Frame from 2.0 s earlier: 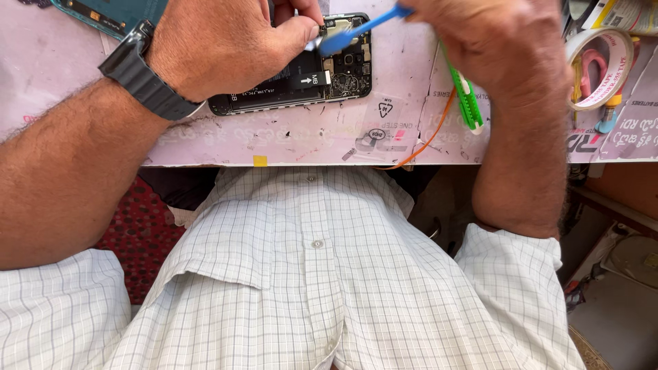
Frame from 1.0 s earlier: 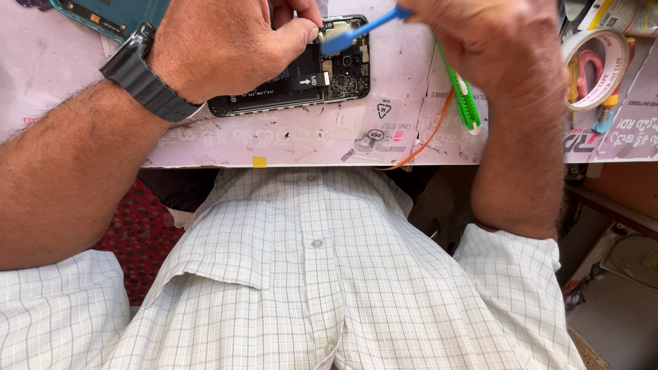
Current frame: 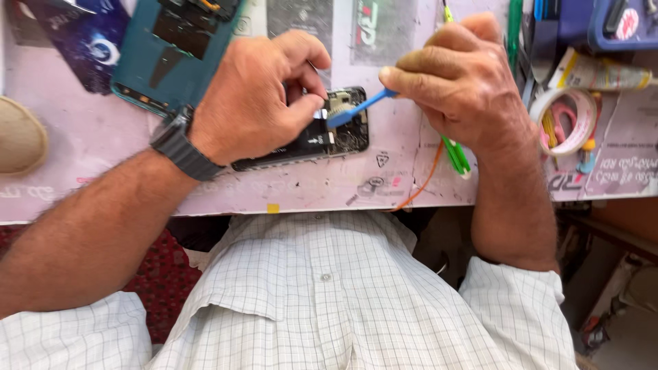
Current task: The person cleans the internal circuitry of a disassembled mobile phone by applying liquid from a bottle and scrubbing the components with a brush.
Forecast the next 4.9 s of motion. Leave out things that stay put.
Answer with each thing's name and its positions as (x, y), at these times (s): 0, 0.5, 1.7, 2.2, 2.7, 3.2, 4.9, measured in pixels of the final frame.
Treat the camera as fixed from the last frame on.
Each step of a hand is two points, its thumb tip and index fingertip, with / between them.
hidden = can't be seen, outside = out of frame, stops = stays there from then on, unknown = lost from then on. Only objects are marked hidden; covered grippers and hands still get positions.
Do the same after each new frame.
blue toothbrush: (378, 97) (387, 80) (381, 129) (413, 113) (395, 92) (405, 98) (490, 136)
lime green precision screwdriver: (448, 14) hidden hidden hidden hidden hidden (420, 148)
left hand: (317, 89)/(323, 67) (314, 85)/(321, 70) (314, 88)/(323, 77) (314, 112)/(315, 76) (317, 103)/(315, 79) (313, 101)/(317, 79) (313, 106)/(312, 83)
right hand: (397, 84)/(385, 78) (420, 66)/(406, 59) (397, 125)/(390, 106) (429, 116)/(422, 100) (413, 87)/(406, 68) (411, 99)/(403, 86) (422, 163)/(396, 140)

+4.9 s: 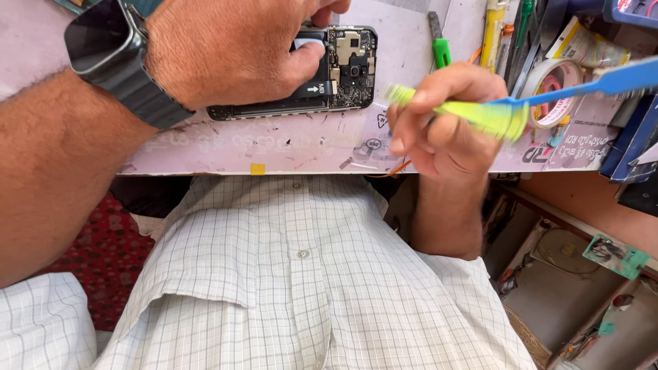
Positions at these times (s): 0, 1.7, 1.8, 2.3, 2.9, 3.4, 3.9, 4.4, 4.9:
blue toothbrush: (540, 99) (417, 149) (418, 152) (416, 166) (412, 166) (385, 136) (411, 145) (403, 134) (395, 137)
lime green precision screwdriver: (452, 109) (400, 98) (401, 104) (400, 120) (401, 118) (383, 84) (405, 87) (400, 80) (395, 83)
left hand: (317, 50)/(319, 20) (320, 52)/(304, 25) unknown
right hand: (452, 127)/(422, 98) (375, 101)/(391, 85) (376, 105)/(393, 90) (368, 118)/(387, 100) (370, 121)/(386, 100) (349, 92)/(364, 67) (375, 101)/(391, 79) (369, 94)/(382, 72) (361, 98)/(372, 73)

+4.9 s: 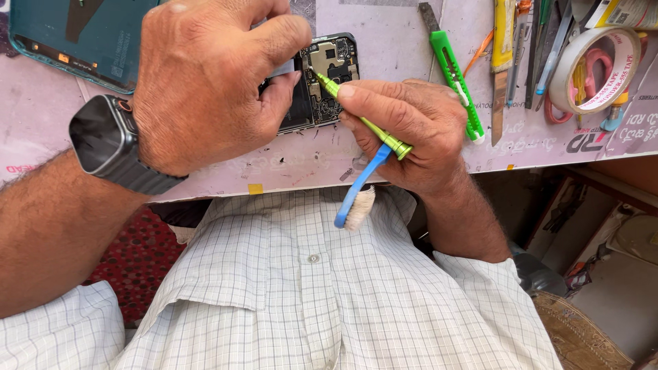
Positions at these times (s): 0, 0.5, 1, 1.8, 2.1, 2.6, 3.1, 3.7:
blue toothbrush: (379, 157) (388, 156) (401, 171) (450, 118) (475, 115) (383, 67) (354, 65) outside
lime green precision screwdriver: (360, 113) (365, 109) (369, 129) (376, 83) stops
left hand: (283, 74)/(290, 49) (285, 71)/(288, 59) (290, 70)/(290, 50) (287, 74)/(287, 48) (292, 74)/(291, 41) (287, 82)/(288, 54) (290, 74)/(292, 34) (313, 134)/(270, 59)
right hand: (343, 117)/(348, 93) (353, 112)/(359, 90) (362, 127)/(369, 109) (454, 85)/(443, 62) (451, 129)/(457, 99) (419, 57)/(384, 57) (395, 74)/(358, 60) (449, 18)/outside

